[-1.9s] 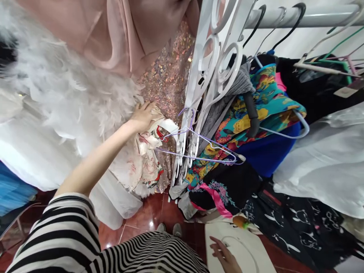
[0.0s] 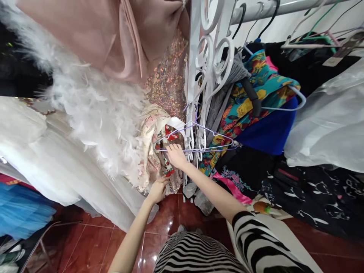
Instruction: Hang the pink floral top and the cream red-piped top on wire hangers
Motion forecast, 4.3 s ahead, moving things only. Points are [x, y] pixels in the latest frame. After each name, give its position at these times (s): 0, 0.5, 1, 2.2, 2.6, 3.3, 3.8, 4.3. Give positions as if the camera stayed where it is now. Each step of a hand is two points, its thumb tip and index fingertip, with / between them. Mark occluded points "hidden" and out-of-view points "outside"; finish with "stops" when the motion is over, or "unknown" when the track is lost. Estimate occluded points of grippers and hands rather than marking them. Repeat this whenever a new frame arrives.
left hand: [162, 188]/[172, 183] [176, 186]/[185, 177] [181, 165]/[185, 152] [169, 197]/[172, 189] [174, 197]/[178, 188] [190, 196]/[193, 189] [183, 192]/[181, 188] [174, 194]/[176, 187]
right hand: [167, 153]/[163, 148] [193, 166]/[186, 155] [216, 151]/[206, 149] [208, 184]/[203, 185] [205, 192]/[207, 175] [216, 196]/[208, 188] [212, 192]/[209, 191] [212, 193]/[210, 176]

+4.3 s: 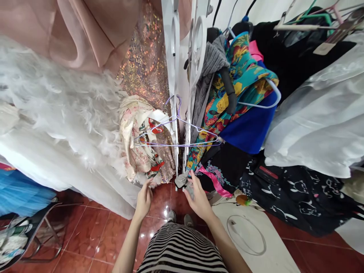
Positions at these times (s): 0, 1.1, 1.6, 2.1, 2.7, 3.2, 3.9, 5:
pink floral top: [134, 130] [134, 130] [134, 130] [134, 130] [134, 130] [135, 136] [130, 121] [151, 159]
left hand: [150, 187]/[154, 180] [157, 187]/[161, 181] [156, 185]/[161, 185] [156, 192]/[161, 189] [152, 147]/[153, 144] [142, 107]/[138, 104] [122, 79]/[115, 74] [147, 202]/[153, 192]
right hand: [186, 188]/[187, 172] [184, 186]/[182, 173] [185, 185]/[178, 184] [183, 188]/[179, 192] [196, 198]/[185, 189] [210, 205]/[200, 199] [199, 202]/[190, 199] [148, 157]/[148, 150]

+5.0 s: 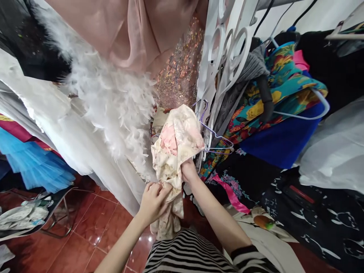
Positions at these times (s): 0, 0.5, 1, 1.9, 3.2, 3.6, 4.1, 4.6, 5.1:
pink floral top: [173, 155] [182, 153] [207, 161] [203, 181] [194, 182] [203, 176] [209, 173] [229, 192] [231, 185]
lavender wire hanger: [212, 138] [212, 138] [212, 138] [212, 138] [212, 138] [212, 138] [212, 138] [208, 131] [203, 130]
left hand: [166, 196]/[173, 187] [180, 158]/[179, 156] [178, 140]/[172, 139] [201, 171]/[197, 156] [180, 159]/[185, 159] [192, 157]/[203, 155] [197, 157]/[208, 157] [189, 132]/[192, 130] [184, 121]/[187, 122]
right hand: [172, 153]/[171, 147] [185, 165]/[181, 156] [218, 169]/[221, 159] [196, 173]/[186, 172] [216, 172]/[209, 154] [229, 167]/[213, 153] [227, 171]/[222, 167] [237, 170]/[230, 159] [241, 165]/[230, 163]

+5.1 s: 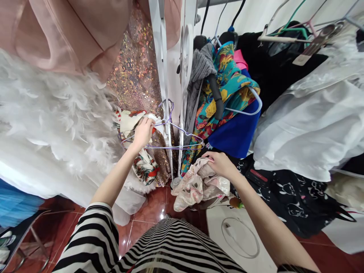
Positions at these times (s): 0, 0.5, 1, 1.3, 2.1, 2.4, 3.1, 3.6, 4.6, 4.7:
pink floral top: [199, 184] [198, 171] [193, 169] [193, 166] [185, 168] [180, 166] [176, 163] stops
lavender wire hanger: [166, 135] [161, 132] [161, 131] [161, 131] [162, 134] [161, 135] [160, 132] [160, 129] [162, 131] [163, 131]
right hand: [208, 162]/[199, 161] [206, 142]/[201, 144] [197, 132]/[195, 135] [197, 132]/[198, 133] [183, 132]/[180, 128] [179, 129]/[176, 120] [177, 135]/[174, 130] [185, 138]/[188, 141] [183, 140]/[188, 146] [184, 142]/[187, 146]

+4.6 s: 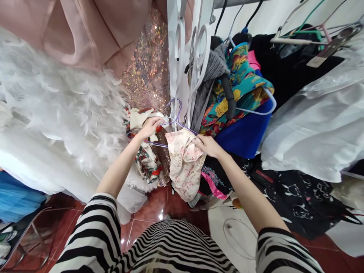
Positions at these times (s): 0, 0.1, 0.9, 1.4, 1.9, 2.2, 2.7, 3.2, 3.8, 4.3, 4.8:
pink floral top: [185, 161] [185, 161] [191, 162] [187, 160] [183, 159] [183, 161] [186, 159] [185, 160] [186, 159] [175, 163] [172, 163]
lavender wire hanger: [171, 129] [171, 129] [172, 133] [169, 134] [167, 134] [165, 134] [168, 134] [166, 135] stops
left hand: [161, 121]/[164, 123] [161, 121]/[164, 123] [162, 121]/[165, 124] [164, 122]/[166, 127] [163, 137]/[167, 134] [180, 152]/[179, 146] [180, 157]/[185, 155] [186, 167]/[190, 162] [182, 174]/[185, 167] [155, 172]/[161, 172] [147, 162]/[151, 162]
right hand: [191, 138]/[196, 144] [193, 140]/[195, 145] [200, 134]/[199, 142] [185, 125]/[187, 133] [181, 128]/[179, 133] stops

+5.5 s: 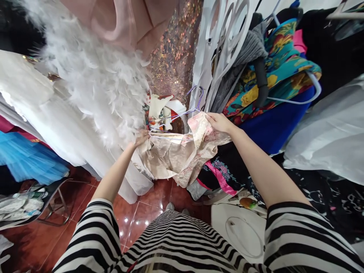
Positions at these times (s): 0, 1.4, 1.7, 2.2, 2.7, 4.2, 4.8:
pink floral top: [182, 152] [184, 149] [183, 150] [182, 150] [185, 149] [188, 145] [186, 144]
lavender wire hanger: [183, 121] [184, 119] [184, 120] [183, 122] [184, 121] [190, 115] [190, 111]
left hand: [153, 134]/[152, 137] [154, 123]/[154, 114] [149, 121]/[153, 116] [147, 121]/[149, 119] [148, 125]/[151, 118] [183, 114]/[183, 114] [153, 122]/[159, 123]

